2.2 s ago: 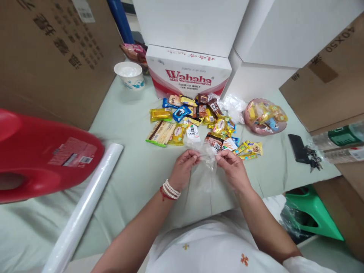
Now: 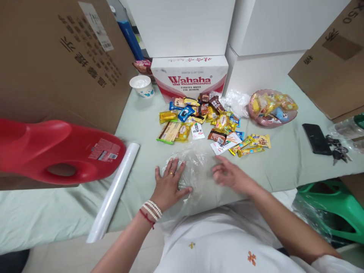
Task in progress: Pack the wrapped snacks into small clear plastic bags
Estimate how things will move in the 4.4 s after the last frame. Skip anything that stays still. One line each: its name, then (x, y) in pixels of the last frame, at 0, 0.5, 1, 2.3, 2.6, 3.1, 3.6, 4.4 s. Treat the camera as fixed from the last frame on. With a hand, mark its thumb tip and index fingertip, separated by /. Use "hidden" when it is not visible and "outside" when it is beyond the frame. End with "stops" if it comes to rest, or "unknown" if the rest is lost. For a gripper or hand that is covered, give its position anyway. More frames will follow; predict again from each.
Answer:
clear plastic wrap sheet: (192, 173) (199, 177) (197, 172) (193, 180) (193, 180) (193, 180) (193, 180) (187, 163)
yellow wrapped snack cake: (184, 132) (184, 132) (184, 132) (201, 121) (197, 168) (195, 172) (198, 170) (198, 170)
left hand: (188, 187)/(184, 163) (173, 193)/(176, 166) (176, 184)/(183, 183) (184, 193)/(176, 167) (185, 193)/(177, 168) (180, 191)/(173, 166) (173, 205)/(178, 188) (176, 194)/(186, 183)
right hand: (212, 175)/(212, 160) (230, 172)/(230, 167) (210, 187)/(197, 180) (204, 124)/(197, 118) (199, 161)/(197, 160) (199, 176)/(195, 165) (221, 188)/(216, 189) (195, 151)/(192, 144)

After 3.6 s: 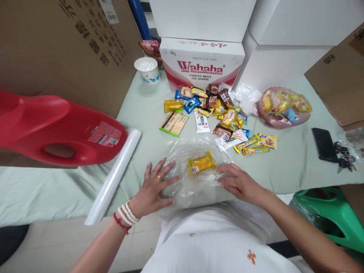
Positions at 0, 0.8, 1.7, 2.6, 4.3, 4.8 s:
clear plastic wrap sheet: (196, 173) (191, 156) (188, 162) (207, 163) (296, 97) (296, 104)
yellow wrapped snack cake: (201, 165) (201, 165) (193, 163) (201, 161) (296, 97) (296, 104)
left hand: (173, 196)/(179, 180) (177, 186)/(188, 176) (164, 158)/(161, 150) (204, 175)/(211, 167) unknown
right hand: (224, 185)/(218, 186) (199, 144)/(197, 137) (201, 173)/(191, 173) (222, 163)/(222, 155) (298, 105)/(294, 104) (280, 120)/(276, 122)

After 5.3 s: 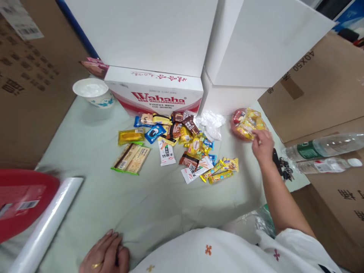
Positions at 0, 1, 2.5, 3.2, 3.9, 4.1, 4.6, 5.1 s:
clear plastic wrap sheet: hidden (201, 176) (168, 189) (174, 191) (173, 196) (173, 192) (174, 191) (174, 183)
right hand: (253, 138)/(247, 131) (199, 180)/(203, 182) (192, 191)/(195, 189) (191, 199)/(196, 198) (186, 180)/(189, 181) (186, 179)/(190, 178) (186, 179)/(190, 178) (200, 179)/(200, 182)

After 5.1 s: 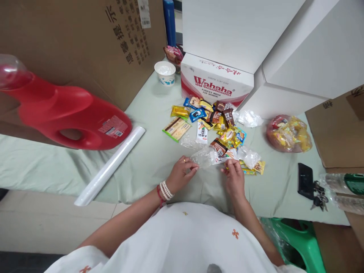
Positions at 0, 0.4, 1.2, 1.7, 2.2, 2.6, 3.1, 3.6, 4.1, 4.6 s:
clear plastic wrap sheet: (205, 156) (203, 157) (200, 164) (198, 166) (192, 169) (199, 171) (200, 174) (201, 170) (196, 178) (198, 181)
left hand: (197, 167)/(199, 170) (202, 166)/(202, 170) (187, 165)/(187, 165) (181, 156)/(182, 159) (167, 170)/(170, 168) (192, 160)/(187, 160) (183, 156)/(184, 161) (190, 159)/(191, 167) (180, 161)/(179, 171) (184, 169)/(190, 170)
right hand: (228, 161)/(225, 164) (208, 169)/(209, 171) (206, 169)/(207, 169) (214, 171)/(215, 170) (208, 159)/(209, 160) (209, 162)/(208, 164) (220, 163)/(220, 166) (212, 158)/(212, 162) (212, 165)/(211, 165) (205, 152)/(204, 156)

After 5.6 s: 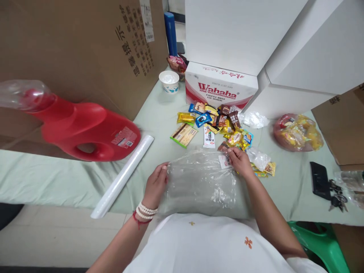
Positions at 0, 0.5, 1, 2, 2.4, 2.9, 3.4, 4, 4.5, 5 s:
green-edged cracker packet: (184, 135) (184, 135) (184, 135) (181, 138) (197, 129) (209, 161) (199, 170) (200, 170) stops
clear plastic wrap sheet: (201, 182) (203, 179) (206, 176) (200, 179) (200, 179) (200, 179) (200, 179) (202, 165) (200, 163) (200, 162)
left hand: (165, 166)/(169, 165) (188, 155)/(186, 154) (177, 152)/(174, 150) (190, 178)/(192, 165) (190, 177)/(188, 162) (187, 176)/(185, 161) (173, 189)/(179, 171) (172, 166)/(173, 169) (161, 163)/(156, 153) (191, 171)/(199, 165)
right hand: (227, 149)/(226, 155) (227, 152)/(223, 152) (232, 154)/(229, 156) (185, 135)/(179, 134) (203, 135)/(197, 125) (214, 169)/(210, 158) (210, 187)/(201, 171) (223, 174)/(221, 177) (209, 153)/(207, 148) (202, 150)/(200, 149)

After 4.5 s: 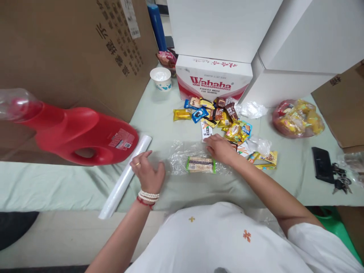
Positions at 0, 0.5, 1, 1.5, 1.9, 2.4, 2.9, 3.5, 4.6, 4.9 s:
clear plastic wrap sheet: (199, 158) (199, 157) (189, 161) (190, 163) (206, 162) (208, 166) (197, 163) (205, 165) (198, 162) (198, 170)
left hand: (160, 161)/(155, 152) (192, 166)/(199, 160) (181, 164)/(181, 154) (177, 163)/(173, 162) (199, 170)/(200, 165) (200, 176)/(206, 163) (198, 176)/(206, 166) (198, 176)/(206, 163) (178, 168)/(174, 159) (197, 168)/(195, 161)
right hand: (209, 147)/(205, 143) (201, 145)/(199, 145) (200, 172)/(190, 170) (202, 171)/(191, 169) (203, 175)/(197, 177) (225, 166)/(224, 166) (201, 156)/(200, 159) (222, 166)/(219, 161) (196, 165)/(194, 164) (203, 162)/(200, 163)

